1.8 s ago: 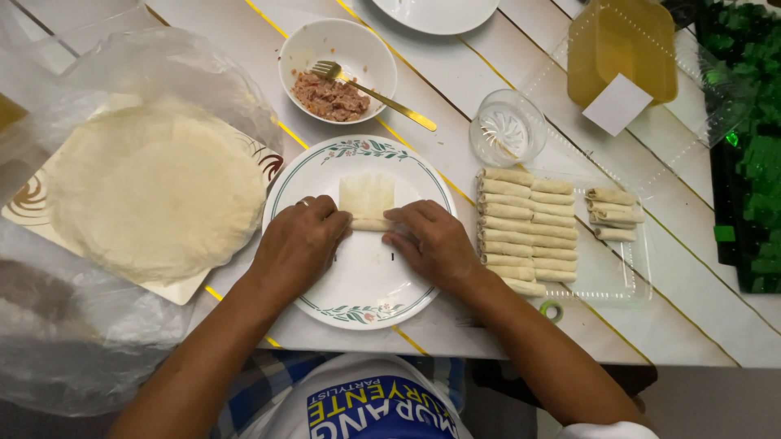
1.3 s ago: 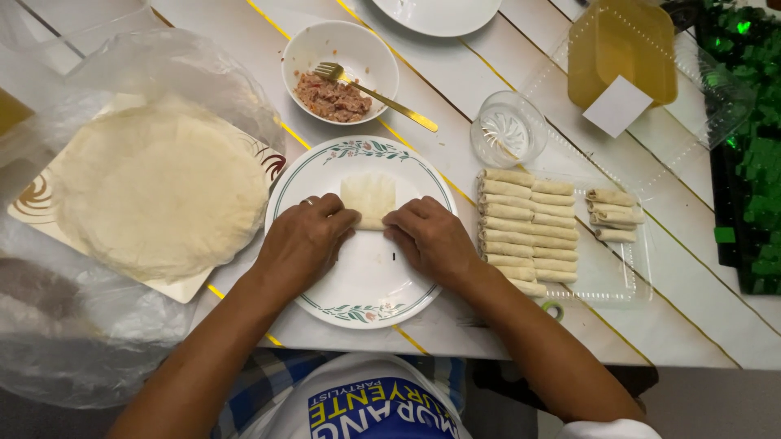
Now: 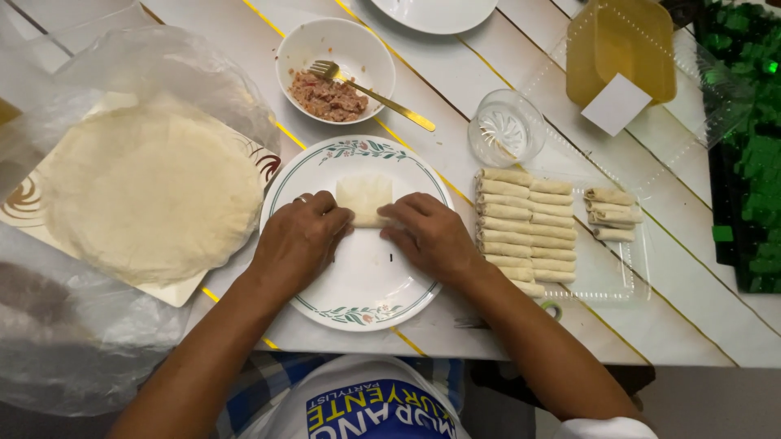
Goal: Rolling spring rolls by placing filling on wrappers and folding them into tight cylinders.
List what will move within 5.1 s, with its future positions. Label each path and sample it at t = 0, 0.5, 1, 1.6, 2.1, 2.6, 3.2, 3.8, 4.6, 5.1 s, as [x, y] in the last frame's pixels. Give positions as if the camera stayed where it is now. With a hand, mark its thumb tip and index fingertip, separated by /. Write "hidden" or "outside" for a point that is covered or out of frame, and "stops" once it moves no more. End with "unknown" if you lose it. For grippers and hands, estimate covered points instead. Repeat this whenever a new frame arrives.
small pale spring roll: [366, 217] [364, 214] [362, 209] [366, 206] [360, 204] [366, 200] [362, 196] [362, 192] [366, 190] [362, 186]
left hand: [339, 224]/[346, 219] [341, 220]/[348, 213] [343, 214]/[351, 206] [344, 214]/[351, 207] [337, 212]/[343, 207] [343, 206]/[349, 202] [342, 206]/[351, 188] [343, 198]/[350, 189] [344, 193]/[352, 189] [344, 191]/[350, 190]
right hand: [385, 224]/[382, 209] [384, 221]/[378, 216] [379, 219]/[373, 210] [381, 217]/[376, 209] [374, 213]/[373, 207] [381, 215]/[377, 190] [373, 203]/[372, 199] [376, 198]/[373, 193] [384, 196]/[381, 190] [375, 190]/[375, 186]

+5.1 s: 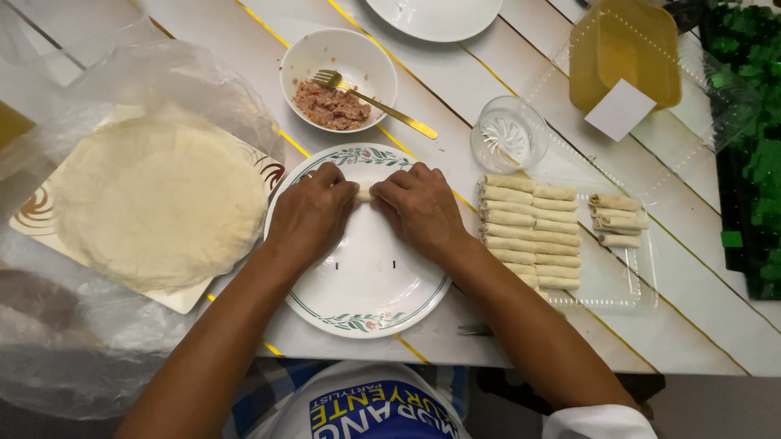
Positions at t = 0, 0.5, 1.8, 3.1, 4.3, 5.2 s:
small pale spring roll: [364, 194] [366, 188] [366, 203] [358, 272] [352, 284] [347, 289]
left hand: [346, 199]/[352, 197] [350, 192]/[352, 193] [356, 207]/[359, 196] [362, 289]/[365, 253] [356, 287]/[361, 270] [353, 292]/[353, 257]
right hand: [377, 197]/[376, 193] [380, 192]/[376, 185] [377, 204]/[369, 190] [370, 275]/[366, 254] [370, 293]/[360, 278] [367, 299]/[357, 282]

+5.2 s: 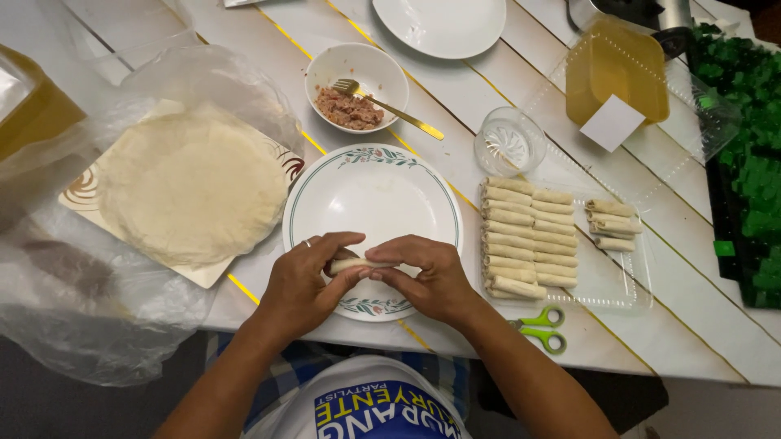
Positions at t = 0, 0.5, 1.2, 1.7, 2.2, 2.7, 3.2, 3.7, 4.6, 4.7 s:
small pale spring roll: [358, 265] [364, 263] [378, 259] [368, 246] [368, 254] [363, 257] [369, 262] [403, 286] [411, 296] [408, 287]
left hand: [363, 268]/[364, 236] [364, 292]/[358, 247] [385, 273]/[386, 257] [375, 263]/[368, 253] [371, 271]/[367, 259] [368, 276]/[368, 265] [370, 278]/[369, 265] [402, 301]/[405, 289] [413, 312]/[420, 292] [411, 304]/[414, 287]
right hand: [375, 274]/[367, 257] [383, 272]/[377, 255] [381, 255]/[368, 254] [386, 259]/[382, 240] [369, 261]/[368, 243] [365, 262]/[360, 250] [376, 268]/[374, 258] [409, 293]/[406, 272] [588, 336]/[567, 299] [712, 218]/[694, 203]

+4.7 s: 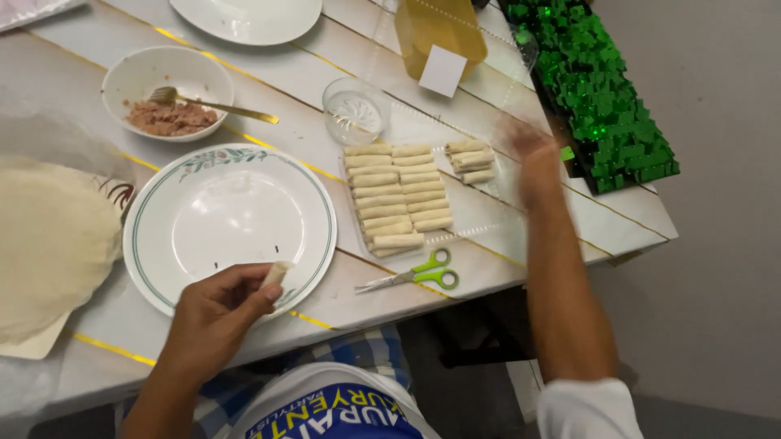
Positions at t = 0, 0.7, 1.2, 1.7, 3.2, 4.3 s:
small pale spring roll: [273, 277] [280, 235] [271, 241] [271, 249] [314, 269] [320, 274]
green-handled scissors: [412, 276] [413, 276] [409, 277] [417, 297] [351, 309] [352, 311]
left hand: [279, 291]/[282, 275] [289, 242]/[289, 230] [279, 250]/[282, 236] [277, 259]/[280, 243] [321, 278]/[326, 261] [324, 283]/[329, 270]
right hand: [523, 133]/[508, 124] [456, 279]/[449, 265] [443, 286]/[435, 265] [447, 305]/[434, 281] [353, 357]/[334, 328] [349, 360]/[334, 331]

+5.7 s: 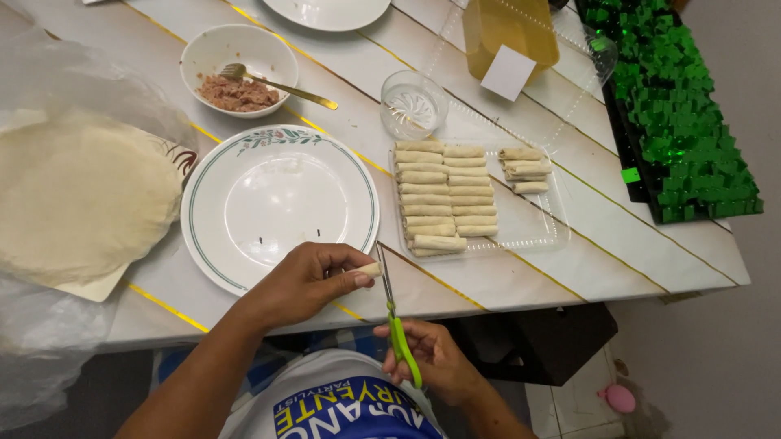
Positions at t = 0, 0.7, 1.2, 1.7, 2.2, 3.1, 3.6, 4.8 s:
small pale spring roll: [362, 272] [360, 278] [360, 282] [357, 280] [355, 268] [333, 255] [356, 263] [354, 262]
green-handled scissors: [393, 317] [389, 320] [387, 322] [393, 319] [387, 321] [439, 300] [376, 310] [377, 306]
left hand: [371, 279]/[377, 278] [365, 280]/[377, 275] [364, 280]/[375, 287] [361, 281]/[370, 286] [360, 270]/[368, 274] [334, 261]/[341, 246] [356, 274]/[360, 254] [352, 273]/[356, 254]
right hand: [392, 371]/[376, 334] [384, 369]/[372, 336] [383, 374]/[373, 340] [391, 365]/[377, 330] [384, 375]/[367, 337] [436, 340]/[433, 310] [389, 365]/[352, 330] [384, 358]/[353, 329]

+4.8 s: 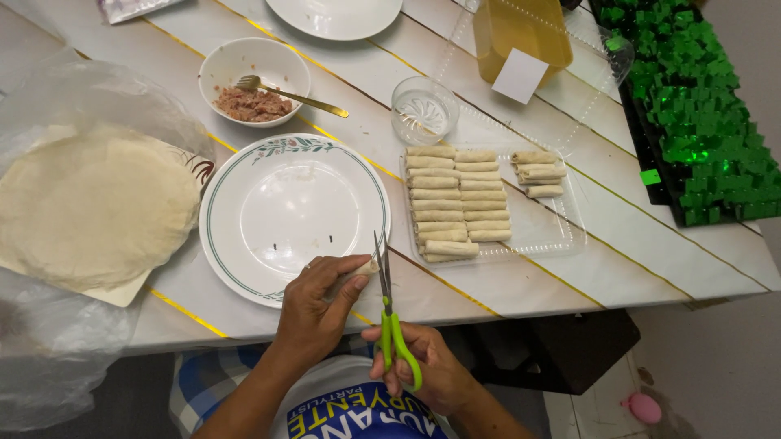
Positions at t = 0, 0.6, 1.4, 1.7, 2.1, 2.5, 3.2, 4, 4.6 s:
small pale spring roll: [365, 268] [364, 271] [357, 279] [360, 279] [359, 281] [357, 284] [354, 287] [355, 290] [363, 282]
green-handled scissors: [388, 312] [384, 315] [397, 318] [390, 326] [386, 325] [384, 325] [382, 328] [401, 328] [400, 328]
left hand: [362, 280]/[366, 260] [362, 282]/[369, 264] [356, 284]/[366, 270] [358, 281]/[368, 272] [357, 284]/[366, 276] [357, 286]/[369, 277] [354, 284]/[367, 284] [355, 282]/[366, 285] [364, 282]/[374, 276]
right hand: [395, 364]/[365, 335] [379, 369]/[363, 340] [396, 370]/[376, 337] [393, 380]/[370, 350] [390, 384]/[367, 347] [385, 382]/[367, 348] [382, 377]/[366, 349] [395, 377]/[384, 344] [392, 382]/[388, 329]

